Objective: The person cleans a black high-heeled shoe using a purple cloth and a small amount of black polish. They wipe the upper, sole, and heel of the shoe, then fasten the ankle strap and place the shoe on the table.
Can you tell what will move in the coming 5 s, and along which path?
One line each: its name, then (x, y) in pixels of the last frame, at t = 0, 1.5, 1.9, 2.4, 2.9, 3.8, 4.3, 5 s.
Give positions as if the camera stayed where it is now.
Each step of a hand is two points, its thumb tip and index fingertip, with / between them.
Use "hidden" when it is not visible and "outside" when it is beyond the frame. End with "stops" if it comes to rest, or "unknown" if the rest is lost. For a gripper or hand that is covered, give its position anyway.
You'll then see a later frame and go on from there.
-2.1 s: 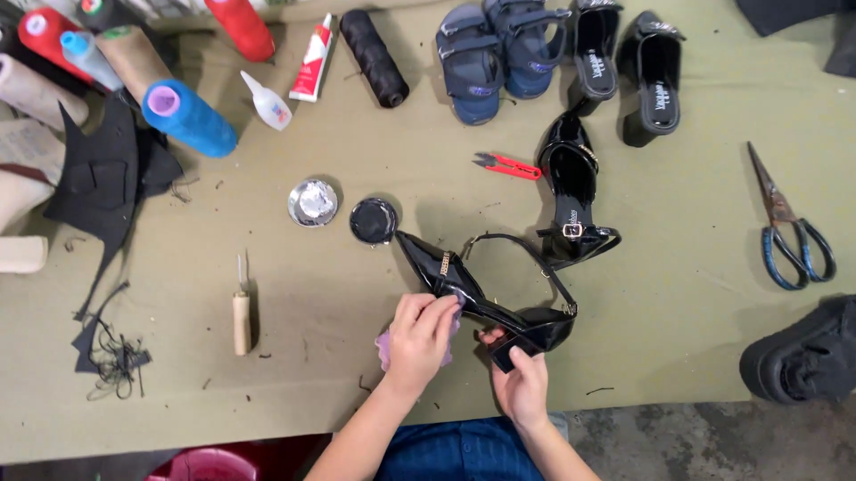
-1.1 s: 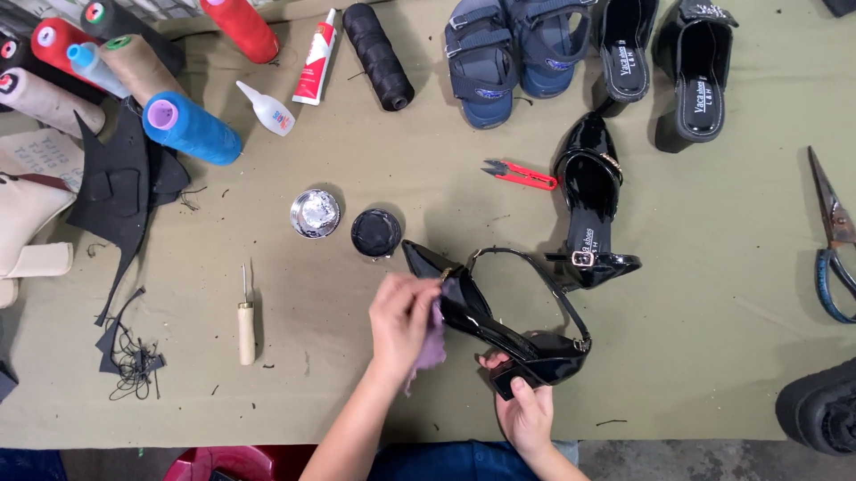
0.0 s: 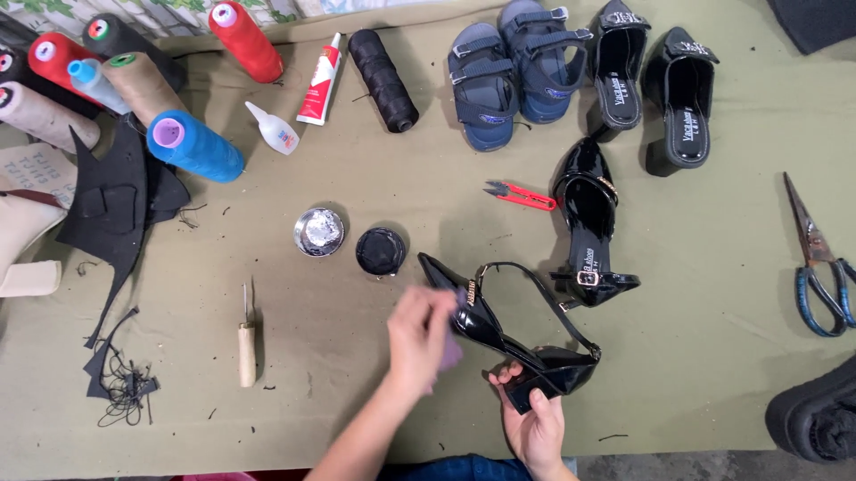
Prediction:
black patent high-heeled shoe with ankle strap: (511, 345) (507, 343) (498, 345) (500, 348) (498, 345) (490, 352) (487, 352) (493, 349)
purple cloth: (448, 347) (434, 371) (434, 367) (423, 363) (411, 372) (384, 388) (398, 359) (468, 335)
left hand: (442, 295)/(452, 299) (494, 362)/(498, 341) (481, 381)/(491, 355) (471, 375)/(494, 341) (469, 379)/(509, 345) (460, 376)/(483, 329) (455, 385)/(456, 320) (468, 347)/(481, 296)
right hand: (534, 389)/(523, 368) (522, 396)/(536, 345) (501, 413)/(537, 364) (502, 412)/(538, 366) (504, 415)/(538, 369) (495, 429)/(508, 379) (496, 419)/(507, 381) (497, 418)/(514, 376)

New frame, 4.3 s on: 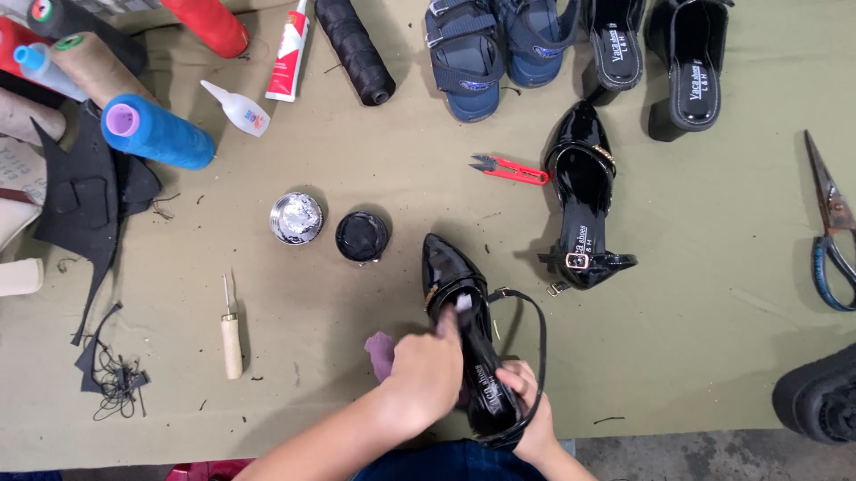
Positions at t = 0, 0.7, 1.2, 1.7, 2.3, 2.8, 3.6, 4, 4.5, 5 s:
purple cloth: (383, 354) (451, 331) (473, 366) (480, 350) (482, 347) (485, 340) (462, 349) stops
left hand: (445, 377)/(445, 309) (453, 340)/(466, 287) (462, 332)/(479, 310) (503, 328)/(482, 290) (505, 355)/(469, 293) (516, 342)/(485, 284) (425, 317)/(421, 285) (422, 348)/(417, 292) (443, 358)/(429, 297) (421, 288)/(411, 261)

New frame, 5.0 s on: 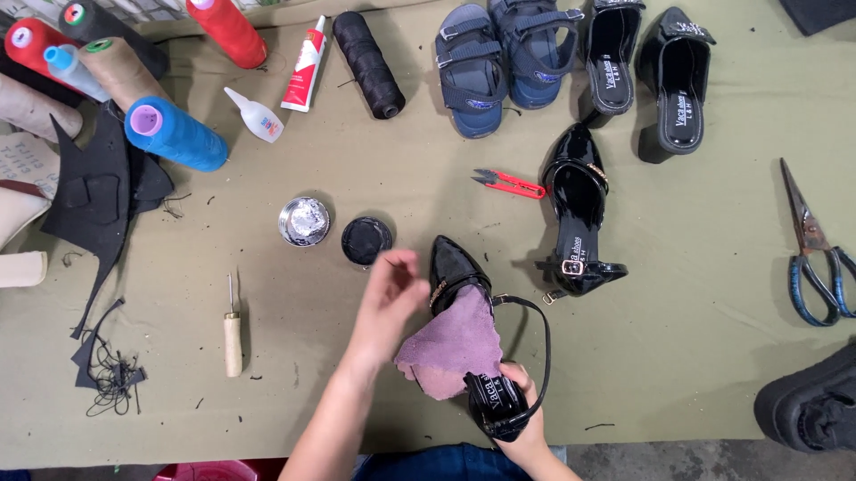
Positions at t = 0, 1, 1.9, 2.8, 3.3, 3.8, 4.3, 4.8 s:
black patent high-heeled shoe with ankle strap: (479, 339) (479, 340) (480, 341) hidden hidden (478, 342) (493, 354) (494, 355)
purple cloth: (453, 345) (453, 345) (453, 345) (439, 339) (428, 328) (420, 350) (385, 315) (383, 308)
left hand: (424, 288)/(415, 263) (440, 315)/(448, 316) (420, 315)/(431, 303) (511, 360)/(471, 304) (536, 343)/(478, 295) (503, 353)/(467, 310) (354, 306)/(357, 293) (426, 305)/(436, 271)

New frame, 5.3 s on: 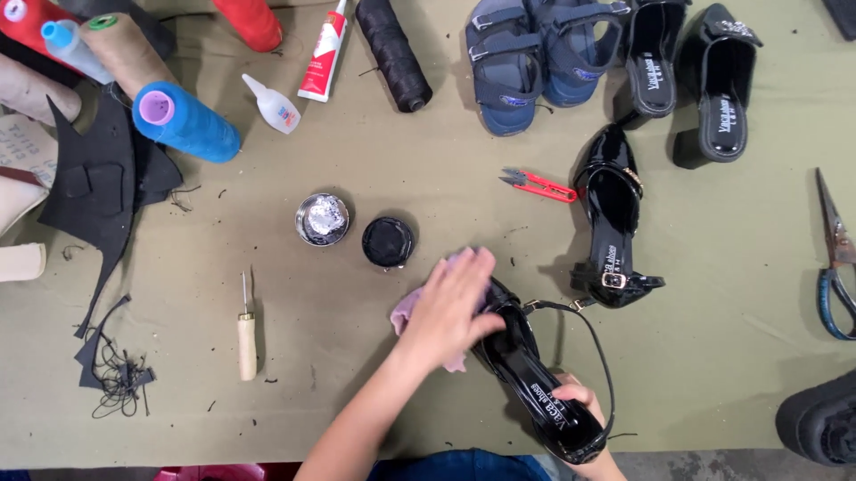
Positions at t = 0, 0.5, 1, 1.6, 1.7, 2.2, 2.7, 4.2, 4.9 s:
black patent high-heeled shoe with ankle strap: (522, 365) (524, 365) (524, 364) (521, 362) (522, 364) (523, 364) (524, 363) (566, 308) (562, 318)
purple cloth: (417, 315) (411, 361) (415, 351) (411, 343) (412, 344) (413, 341) (417, 338) (474, 342) (465, 331)
left hand: (505, 323)/(489, 257) (503, 393)/(480, 312) (521, 387)/(503, 301) (454, 323)/(460, 292) (448, 325)/(466, 295) (460, 322)/(493, 280) (463, 283)/(479, 257) (457, 297)/(483, 261) (455, 279)/(468, 237)
right hand: (535, 424)/(552, 397) (534, 428)/(554, 397) (537, 432)/(556, 395) (537, 431)/(555, 395) (536, 430)/(556, 397) (537, 431)/(555, 394) (538, 432)/(556, 396) (595, 361)/(593, 360) (579, 395)/(600, 335)

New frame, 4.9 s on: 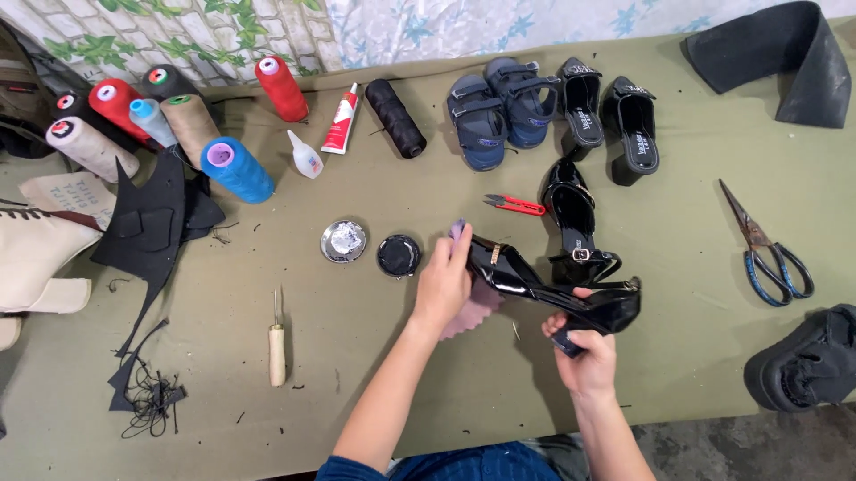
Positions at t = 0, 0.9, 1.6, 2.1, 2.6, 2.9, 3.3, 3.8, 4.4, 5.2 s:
black patent high-heeled shoe with ankle strap: (548, 291) (549, 282) (498, 251) stops
purple cloth: (472, 302) (518, 373) (379, 384) (387, 372) (374, 345) (375, 345) (372, 345) (367, 355) stops
left hand: (460, 267)/(467, 227) (532, 334)/(551, 319) (349, 339)/(353, 369) (365, 331)/(358, 306) (414, 364)/(412, 337) (416, 367)/(414, 338) (413, 364)/(413, 339) (526, 326)/(513, 293) (501, 309)/(508, 299) (437, 275)/(437, 282)
right hand: (569, 335)/(578, 289) (574, 337)/(589, 279) (484, 300)/(520, 264) (601, 346)/(577, 318) (539, 301)/(535, 275) (530, 339)/(534, 295) (622, 312)/(620, 302) (581, 323)/(566, 318) (560, 265)/(546, 248) (526, 309)/(535, 265)

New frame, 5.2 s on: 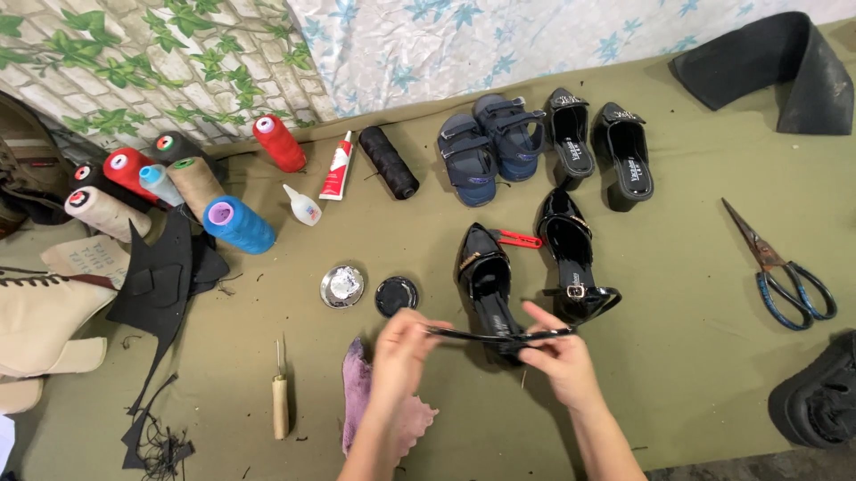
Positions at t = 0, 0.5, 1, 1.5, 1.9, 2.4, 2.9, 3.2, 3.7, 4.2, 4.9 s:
left hand: (424, 326)/(425, 333) (428, 305)/(433, 310) (447, 307)/(456, 283) (487, 288)/(495, 288) (490, 283)/(489, 293) (490, 284)/(490, 281) (499, 297)/(503, 286) (498, 299)/(505, 293) (501, 299)/(493, 273) (500, 299)/(493, 269) (502, 305)/(495, 281)
right hand: (520, 354)/(527, 306) (605, 303)/(584, 287) (492, 253)/(472, 240) (482, 272)/(474, 258) (474, 273)/(458, 264) (505, 293)/(507, 293) (507, 305)/(512, 294) (510, 303)/(513, 293) (507, 307)/(511, 299) (515, 300)/(518, 292) (516, 301)/(510, 290)

